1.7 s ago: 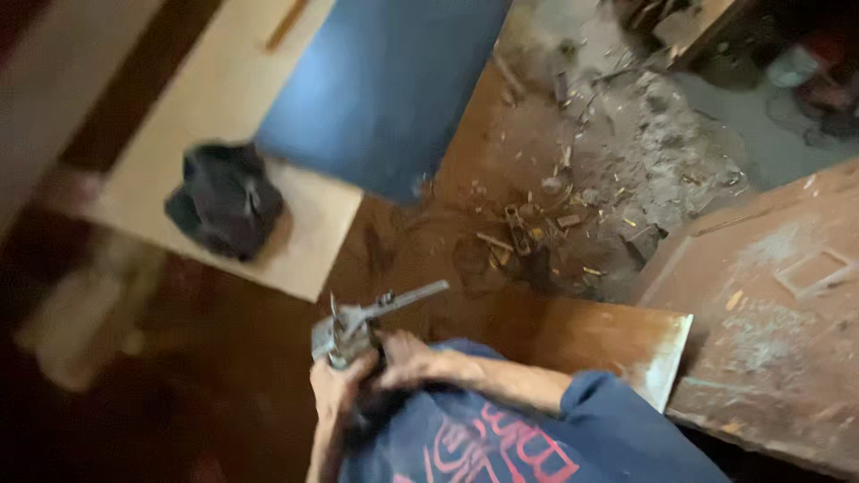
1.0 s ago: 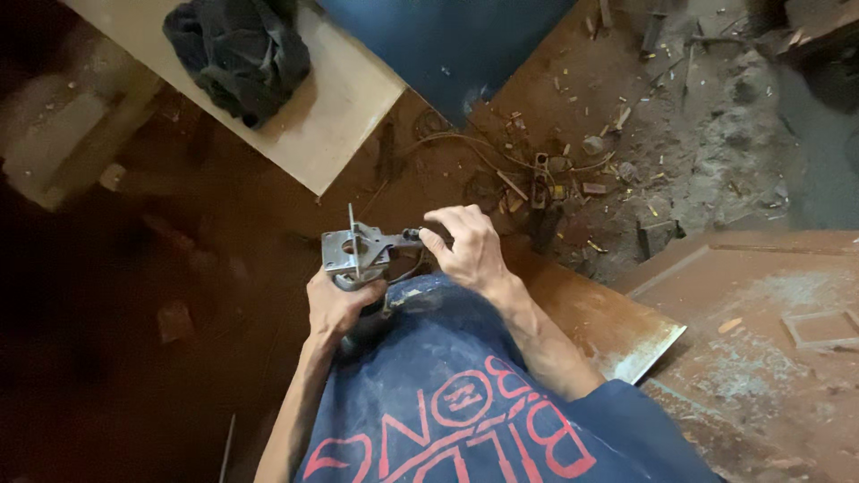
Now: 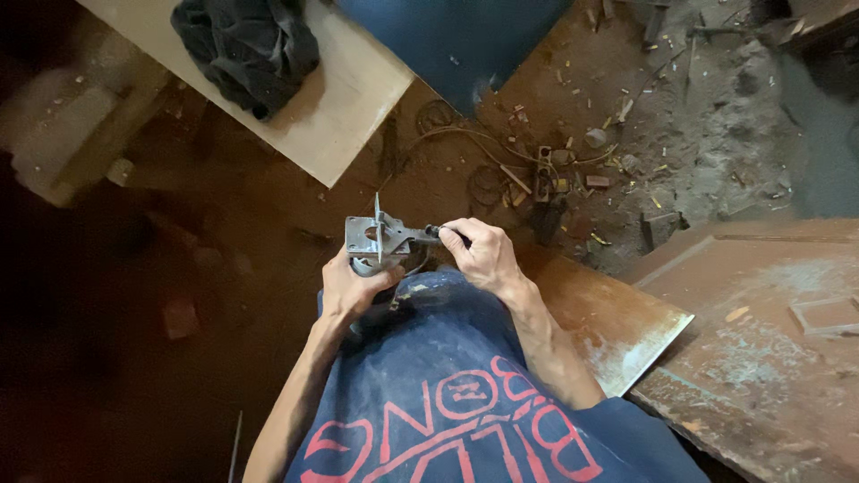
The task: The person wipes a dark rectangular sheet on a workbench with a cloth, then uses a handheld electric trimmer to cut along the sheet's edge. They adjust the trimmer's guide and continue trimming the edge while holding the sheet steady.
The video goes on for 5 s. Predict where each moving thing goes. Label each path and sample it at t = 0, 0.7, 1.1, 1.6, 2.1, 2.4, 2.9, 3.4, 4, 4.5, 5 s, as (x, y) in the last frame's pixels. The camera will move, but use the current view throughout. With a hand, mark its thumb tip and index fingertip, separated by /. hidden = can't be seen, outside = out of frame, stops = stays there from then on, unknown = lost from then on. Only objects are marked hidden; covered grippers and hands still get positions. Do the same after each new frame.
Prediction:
grey electric trimmer with metal guide: (377, 250) (378, 257) (389, 280) (395, 283) (394, 280) (391, 280) (374, 249) (359, 211) (348, 186) stops
left hand: (397, 274)/(382, 244) (398, 270)/(378, 242) (401, 307)/(384, 262) (403, 313)/(384, 268) (400, 315)/(385, 266) (397, 312)/(384, 267) (393, 273)/(371, 234) (387, 219)/(355, 183) (378, 195)/(339, 170) stops
right hand: (443, 232)/(443, 230) (442, 239)/(439, 222) (459, 285)/(456, 275) (467, 300)/(462, 285) (454, 289)/(455, 281) (448, 290)/(454, 286) (469, 241)/(456, 226) (452, 181)/(448, 160) (446, 146)/(444, 126) (440, 140)/(439, 122) (449, 143)/(448, 120)

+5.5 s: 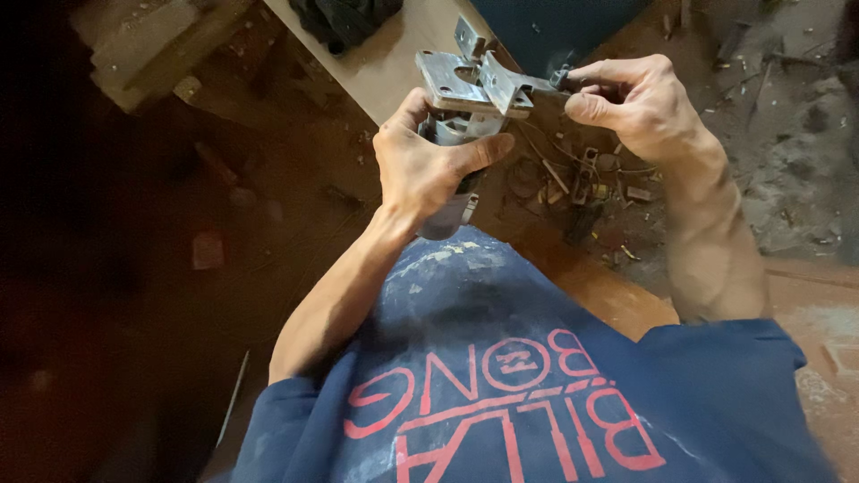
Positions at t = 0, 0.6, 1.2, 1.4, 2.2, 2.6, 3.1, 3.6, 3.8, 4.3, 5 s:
grey electric trimmer with metal guide: (458, 131) (461, 127) (463, 129) (464, 128) (464, 140) (445, 232) (484, 265) (499, 266) (497, 269) (494, 270) (490, 269)
left hand: (504, 140)/(466, 108) (507, 136)/(471, 105) (507, 140)/(474, 106) (508, 140)/(474, 104) (505, 153)/(466, 112) (462, 256)/(440, 211) (491, 294)/(478, 246) (506, 294)/(492, 247) (506, 296)/(495, 247) (512, 296)/(494, 245) (502, 297)/(489, 242)
right hand: (570, 107)/(568, 82) (573, 103)/(573, 77) (574, 109)/(573, 80) (573, 107)/(573, 81) (572, 128)/(568, 94) (512, 238)/(510, 217) (533, 287)/(551, 289) (540, 283)/(555, 295) (540, 285)/(556, 295) (538, 277)/(547, 292) (533, 276)/(535, 291)

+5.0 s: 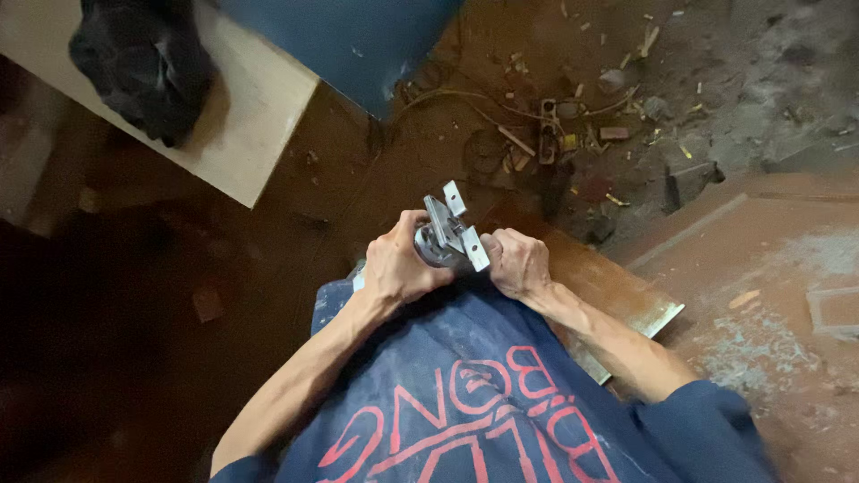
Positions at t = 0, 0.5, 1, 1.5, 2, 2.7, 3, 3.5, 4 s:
grey electric trimmer with metal guide: (436, 241) (435, 236) (431, 228) (451, 248) (482, 223) (499, 180) (491, 154) (473, 136) (481, 121)
left hand: (449, 270)/(425, 214) (448, 264)/(423, 208) (449, 260)/(418, 203) (452, 285)/(470, 231) (471, 264)/(522, 240) (546, 125)/(530, 92) (545, 110)/(547, 78) (516, 106)/(520, 87) (419, 83)/(411, 15)
right hand: (485, 238)/(493, 253) (482, 234)/(495, 251) (480, 232)/(495, 245) (484, 198)/(459, 233) (549, 249)/(519, 224) (467, 215)/(476, 170) (456, 181)/(479, 136) (436, 153)/(457, 129) (436, 104)/(485, 86)

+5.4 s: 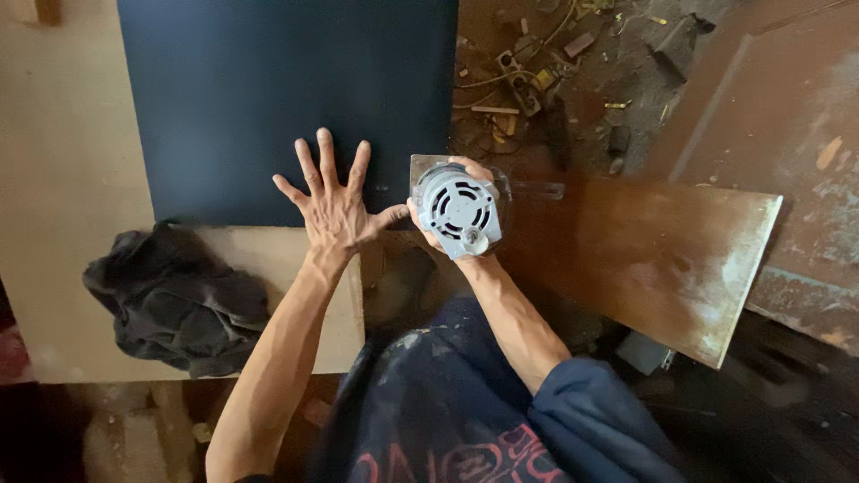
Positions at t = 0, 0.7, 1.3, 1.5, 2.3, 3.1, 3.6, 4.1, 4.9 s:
grey electric trimmer with metal guide: (455, 205) (448, 204) (450, 197) (450, 195) (458, 161) (430, 144) (426, 141) (434, 125) (458, 137)
left hand: (410, 209)/(362, 143) (404, 204)/(366, 148) (407, 211)/(368, 148) (407, 213)/(368, 150) (410, 222)/(373, 159) (406, 227)/(368, 165) (407, 230)/(368, 167) (407, 230)/(371, 168) (412, 222)/(374, 157)
right hand: (419, 189)/(448, 158) (419, 183)/(443, 156) (421, 174)/(441, 150) (422, 173)/(439, 149) (419, 158)/(426, 137) (421, 146)/(433, 126) (420, 146)/(434, 128) (413, 145)/(429, 127) (419, 160)/(428, 140)

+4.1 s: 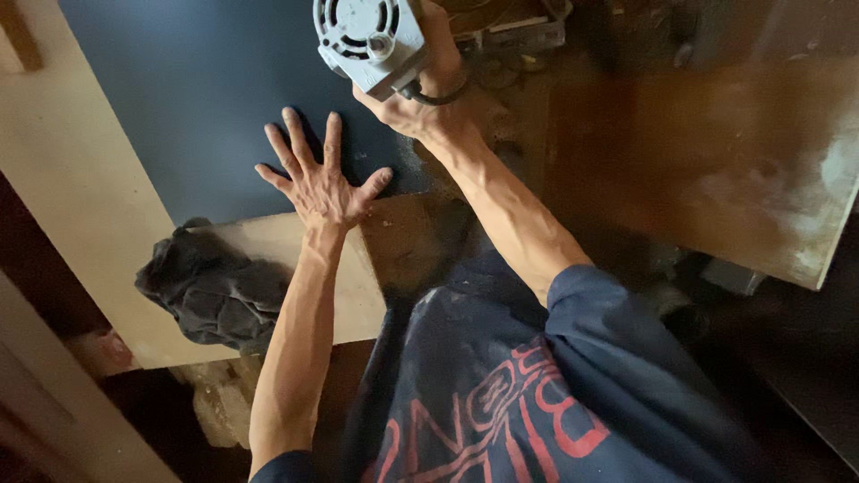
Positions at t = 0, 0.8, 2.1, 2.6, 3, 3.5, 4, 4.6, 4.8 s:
grey electric trimmer with metal guide: (373, 38) (401, 41) hidden hidden hidden outside outside outside outside
left hand: (391, 171)/(334, 116) (387, 161)/(327, 102) (385, 176)/(330, 121) (403, 175)/(347, 117) (373, 147)/(309, 94) (380, 122)/(309, 68) (445, 84)/(414, 48) (458, 94)/(431, 52) (477, 158)/(450, 109)

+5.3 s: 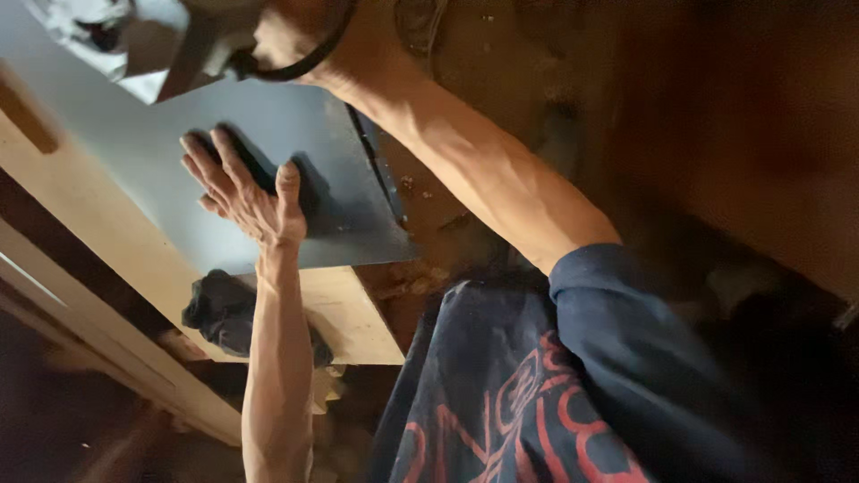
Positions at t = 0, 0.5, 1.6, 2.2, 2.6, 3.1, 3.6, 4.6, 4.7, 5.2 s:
grey electric trimmer with metal guide: (154, 40) (209, 18) outside outside outside outside outside (561, 19) (580, 1) (565, 27)
thin dark offcut strip: (385, 174) (385, 174) (378, 72) (400, 93) (401, 92) (405, 97) (416, 110) (531, 187) hidden hidden
left hand: (291, 166)/(215, 130) (292, 166)/(220, 136) (401, 80)/(375, 54) (407, 118)/(386, 93) (412, 115)/(384, 88) (412, 118)/(386, 96) (425, 127)/(403, 108) (522, 220)/(514, 207) (520, 202)/(507, 187) outside
right hand: (244, 49)/(230, 18) (193, 53)/(175, 20) outside outside outside outside outside (491, 69)/(511, 33) (509, 61)/(529, 29) (521, 74)/(524, 37)

